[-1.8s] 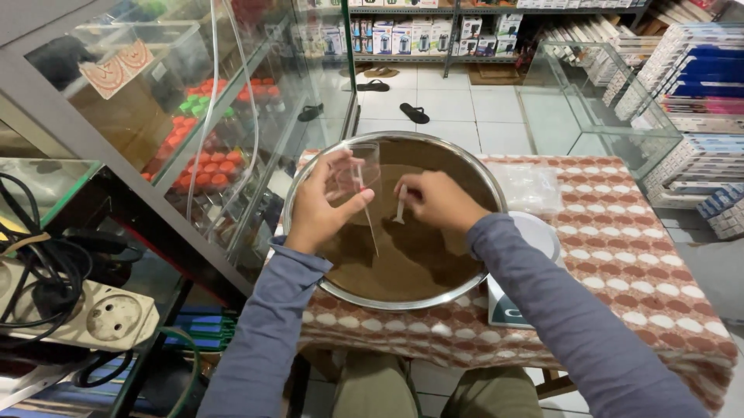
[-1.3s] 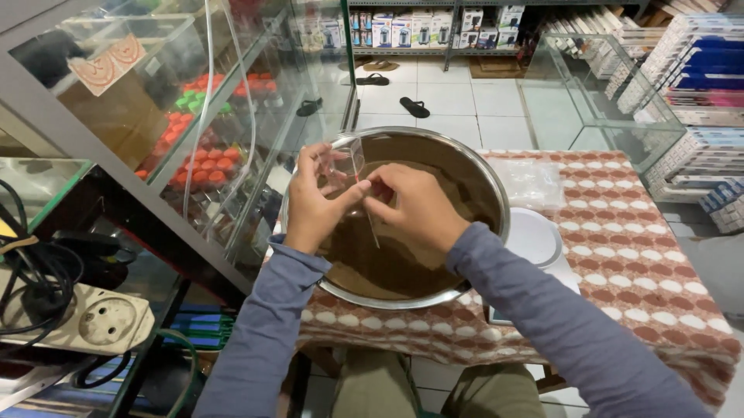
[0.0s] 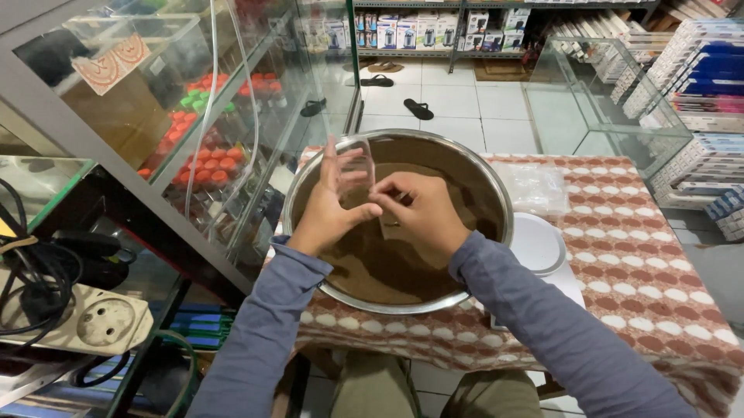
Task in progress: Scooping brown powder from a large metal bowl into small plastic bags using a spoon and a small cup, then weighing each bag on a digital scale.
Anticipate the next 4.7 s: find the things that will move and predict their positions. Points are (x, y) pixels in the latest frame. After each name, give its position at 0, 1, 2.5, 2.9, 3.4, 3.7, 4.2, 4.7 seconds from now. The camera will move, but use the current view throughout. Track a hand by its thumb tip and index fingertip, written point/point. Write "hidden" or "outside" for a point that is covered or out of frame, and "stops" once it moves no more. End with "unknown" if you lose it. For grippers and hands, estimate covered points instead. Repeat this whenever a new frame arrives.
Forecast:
small clear plastic bag: (366, 189) (344, 193) (365, 209) (365, 207) (354, 197) (357, 196) (352, 196) (364, 204)
white plastic spoon: (392, 211) (402, 195) (429, 161) (388, 184) (423, 168) (415, 208) (425, 193) (450, 161)
left hand: (384, 209)/(328, 137) (367, 188)/(341, 145) (391, 217)/(372, 171) (391, 217)/(374, 171) (377, 195)/(351, 155) (380, 200)/(354, 158) (377, 194)/(347, 153) (387, 210)/(366, 168)
right hand: (374, 194)/(374, 192) (413, 170)/(412, 180) (461, 139)/(451, 142) (407, 160)/(398, 168) (448, 139)/(440, 146) (419, 178)/(420, 186) (451, 165)/(440, 169) (483, 137)/(475, 144)

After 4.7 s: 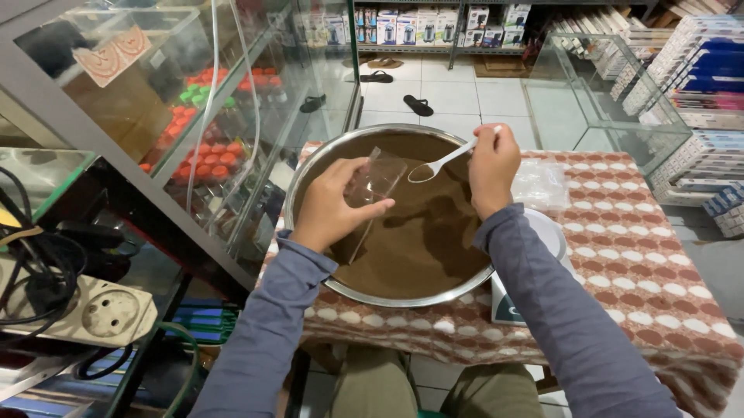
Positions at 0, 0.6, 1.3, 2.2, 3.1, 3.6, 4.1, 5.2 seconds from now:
white plastic spoon: (451, 156) (459, 145) (395, 175) (418, 204) (460, 148) (415, 165) (455, 156) (411, 202)
left hand: (389, 205)/(367, 163) (393, 214)/(375, 170) (395, 215)/(379, 168) (382, 197)/(353, 153) (397, 215)/(381, 171) (399, 213)/(383, 168) (382, 190)/(353, 152) (385, 189)/(356, 149)
right hand: (484, 132)/(475, 139) (494, 124)/(486, 131) (416, 149)/(406, 157) (424, 182)/(423, 191) (494, 130)/(483, 135) (441, 140)/(431, 144) (493, 127)/(484, 137) (420, 177)/(417, 182)

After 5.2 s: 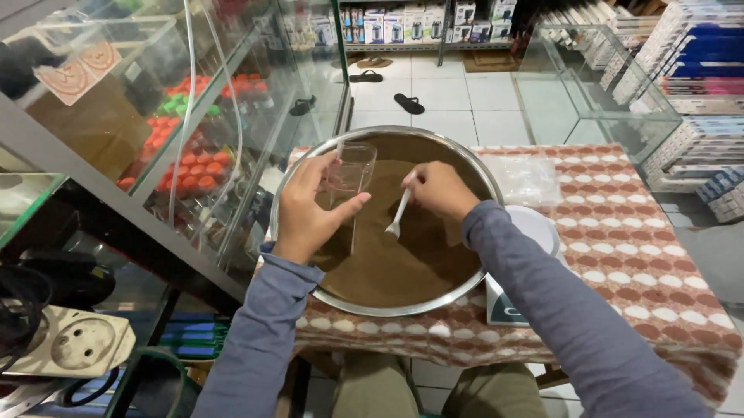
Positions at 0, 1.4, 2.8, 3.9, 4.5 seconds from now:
small clear plastic bag: (345, 194) (362, 213) (345, 198) (357, 209) (353, 198)
white plastic spoon: (402, 206) (403, 167) (406, 197) (407, 163) (438, 136)
left hand: (371, 196)/(340, 156) (388, 223)/(369, 175) (375, 197)/(339, 157) (385, 211)/(363, 167) (380, 201)/(349, 155)
right hand: (410, 180)/(407, 185) (425, 139)/(414, 144) (422, 172)/(414, 180) (433, 137)/(421, 145) (496, 122)/(470, 126)

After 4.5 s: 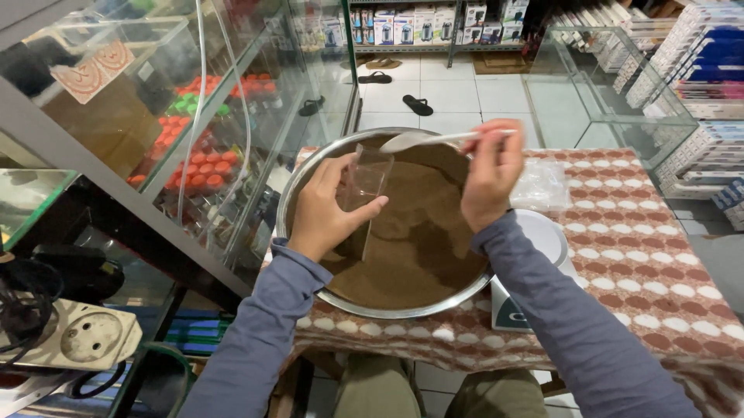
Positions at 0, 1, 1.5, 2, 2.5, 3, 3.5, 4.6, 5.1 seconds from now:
small clear plastic bag: (358, 200) (348, 199) (388, 179) (388, 171) (381, 172) (373, 177) (383, 168) (353, 190) (365, 190)
white plastic spoon: (444, 138) (411, 209) (412, 207) (412, 207) (408, 207) (406, 214) (409, 207) (411, 207) (420, 189)
left hand: (385, 203)/(355, 156) (368, 195)/(335, 154) (370, 156)/(358, 144) (363, 165)/(363, 165) (389, 175)/(348, 134) (388, 169)/(352, 133) (359, 159)/(366, 150) (372, 183)/(333, 133) (381, 194)/(339, 132)
right hand: (503, 125)/(477, 129) (409, 192)/(411, 195) (398, 179)/(404, 178) (407, 166)/(411, 169) (397, 178)/(402, 178) (391, 188)/(395, 185) (407, 173)/(407, 173) (414, 187)/(416, 198) (382, 190)/(383, 215)

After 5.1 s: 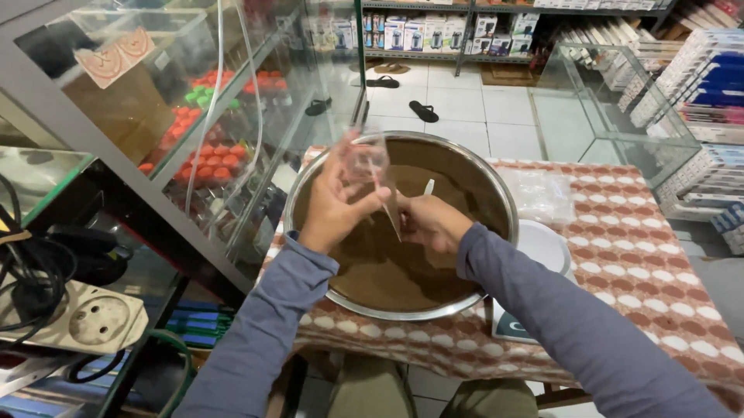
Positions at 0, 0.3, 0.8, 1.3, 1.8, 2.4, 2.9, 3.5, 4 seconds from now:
small clear plastic bag: (375, 188) (385, 193) (376, 182) (369, 179) (376, 210) (373, 205) (375, 209) stops
white plastic spoon: (427, 193) (427, 193) (427, 193) (427, 193) (433, 199) (447, 183) (465, 144) (399, 177) (429, 196)
left hand: (392, 193)/(354, 129) (401, 201)/(380, 136) (386, 187)/(361, 126) (383, 177)/(348, 118) (391, 226)/(376, 159) (386, 219)/(372, 161) (388, 220)/(380, 164) (390, 223)/(378, 165) (390, 227)/(382, 171)
right hand: (391, 190)/(391, 214) (385, 202)/(383, 223) (396, 195)/(388, 209) (386, 208)/(394, 222) (441, 175)/(443, 183) (471, 161)/(464, 173) (499, 125)/(487, 132) (412, 152)/(408, 166) (438, 171)/(438, 182)

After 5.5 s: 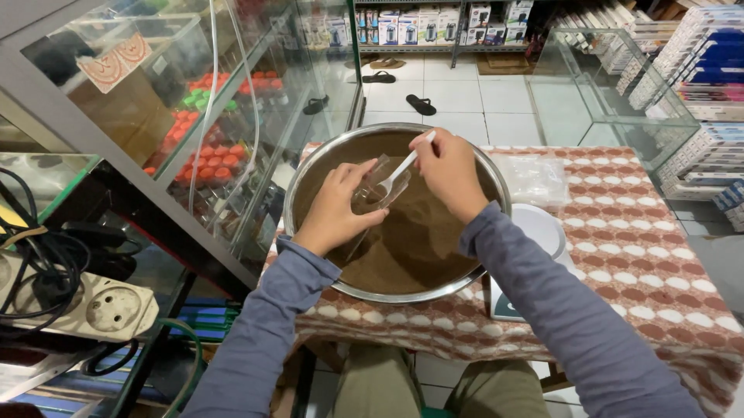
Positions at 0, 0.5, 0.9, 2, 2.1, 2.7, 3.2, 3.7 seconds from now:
small clear plastic bag: (370, 202) (370, 201) (354, 192) (355, 192) (357, 194) (367, 200) stops
white plastic spoon: (405, 165) (402, 165) (450, 137) (425, 186) (429, 184) (438, 139) (387, 159) (417, 194)
left hand: (384, 214)/(375, 162) (383, 215)/(373, 162) (370, 197)/(350, 150) (372, 199)/(352, 146) (371, 201)/(353, 149) (380, 215)/(369, 160) (378, 213)/(364, 157) (381, 205)/(353, 148)
right hand: (421, 143)/(411, 150) (428, 143)/(417, 148) (482, 118)/(471, 122) (441, 166)/(436, 173) (448, 164)/(443, 171) (464, 118)/(456, 122) (399, 136)/(393, 144) (415, 180)/(419, 182)

